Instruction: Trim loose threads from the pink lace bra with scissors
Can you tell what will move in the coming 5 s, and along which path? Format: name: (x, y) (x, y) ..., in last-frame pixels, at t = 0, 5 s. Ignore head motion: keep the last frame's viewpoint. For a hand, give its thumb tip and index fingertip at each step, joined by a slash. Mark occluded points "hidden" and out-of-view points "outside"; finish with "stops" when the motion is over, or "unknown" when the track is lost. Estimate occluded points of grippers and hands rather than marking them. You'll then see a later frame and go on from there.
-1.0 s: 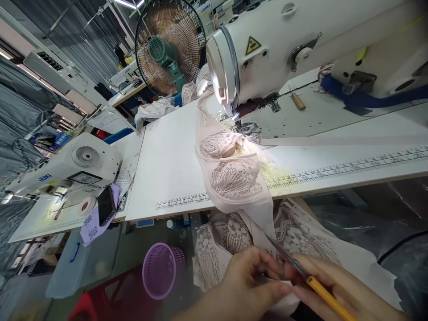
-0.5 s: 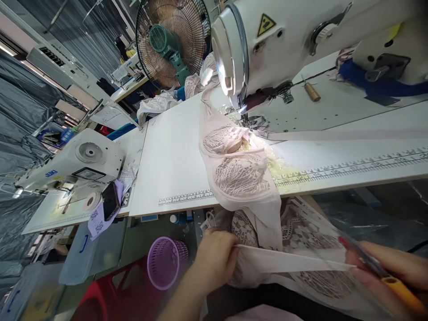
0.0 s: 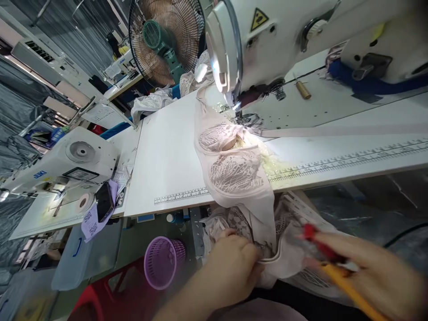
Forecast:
scissors with red and orange handles: (326, 260) (342, 259)
pink lace bra: (284, 263) (288, 272)
left hand: (258, 266)/(259, 266) (295, 255)/(281, 255)
right hand: (299, 270)/(295, 267) (339, 281)/(366, 281)

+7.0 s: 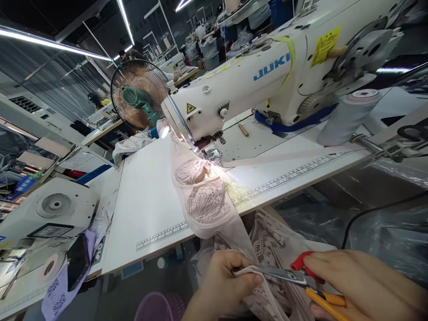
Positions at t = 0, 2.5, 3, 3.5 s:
scissors with red and orange handles: (304, 281) (285, 263) (290, 261) hidden
pink lace bra: (267, 296) (268, 302) (273, 306) (272, 303)
left hand: (267, 278)/(256, 287) (269, 279)/(262, 278) (269, 278)/(265, 278) (258, 273)/(254, 275)
right hand: (299, 301)/(319, 294) (262, 271)/(273, 278) (266, 276)/(280, 282) unknown

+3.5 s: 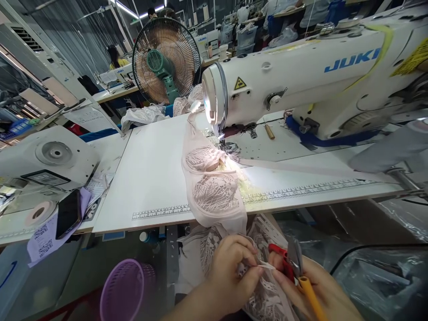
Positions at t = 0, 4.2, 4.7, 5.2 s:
scissors with red and orange handles: hidden (302, 267) (309, 274) (306, 269)
left hand: (258, 269)/(255, 270) (270, 268)/(269, 266) (271, 269)/(269, 272) (267, 272)/(265, 263)

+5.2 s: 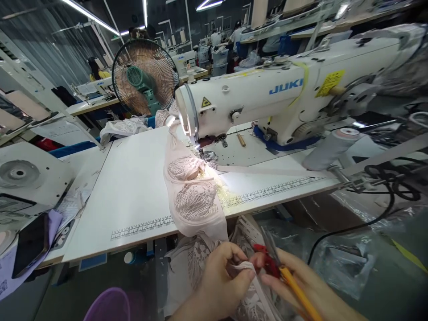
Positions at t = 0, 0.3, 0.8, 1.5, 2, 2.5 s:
scissors with red and orange handles: (278, 264) (277, 256) (283, 264) (303, 281) (305, 284) (308, 287)
pink lace bra: (255, 299) (254, 297) (253, 302) (256, 307) (259, 307) (258, 309)
left hand: (247, 273)/(244, 265) (238, 272)/(236, 270) (248, 273)/(244, 260) (258, 279)/(255, 278) (260, 283)/(259, 281) (262, 284)/(260, 283)
right hand: (258, 268)/(259, 270) (256, 266)/(259, 269) (256, 274)/(262, 275) (304, 294)/(307, 289) (309, 310)/(316, 298) (312, 314)/(321, 301)

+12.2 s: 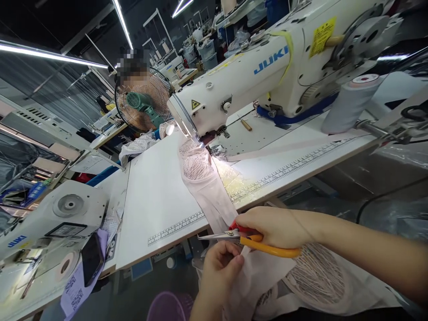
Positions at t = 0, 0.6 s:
scissors with red and orange handles: (242, 237) (233, 238)

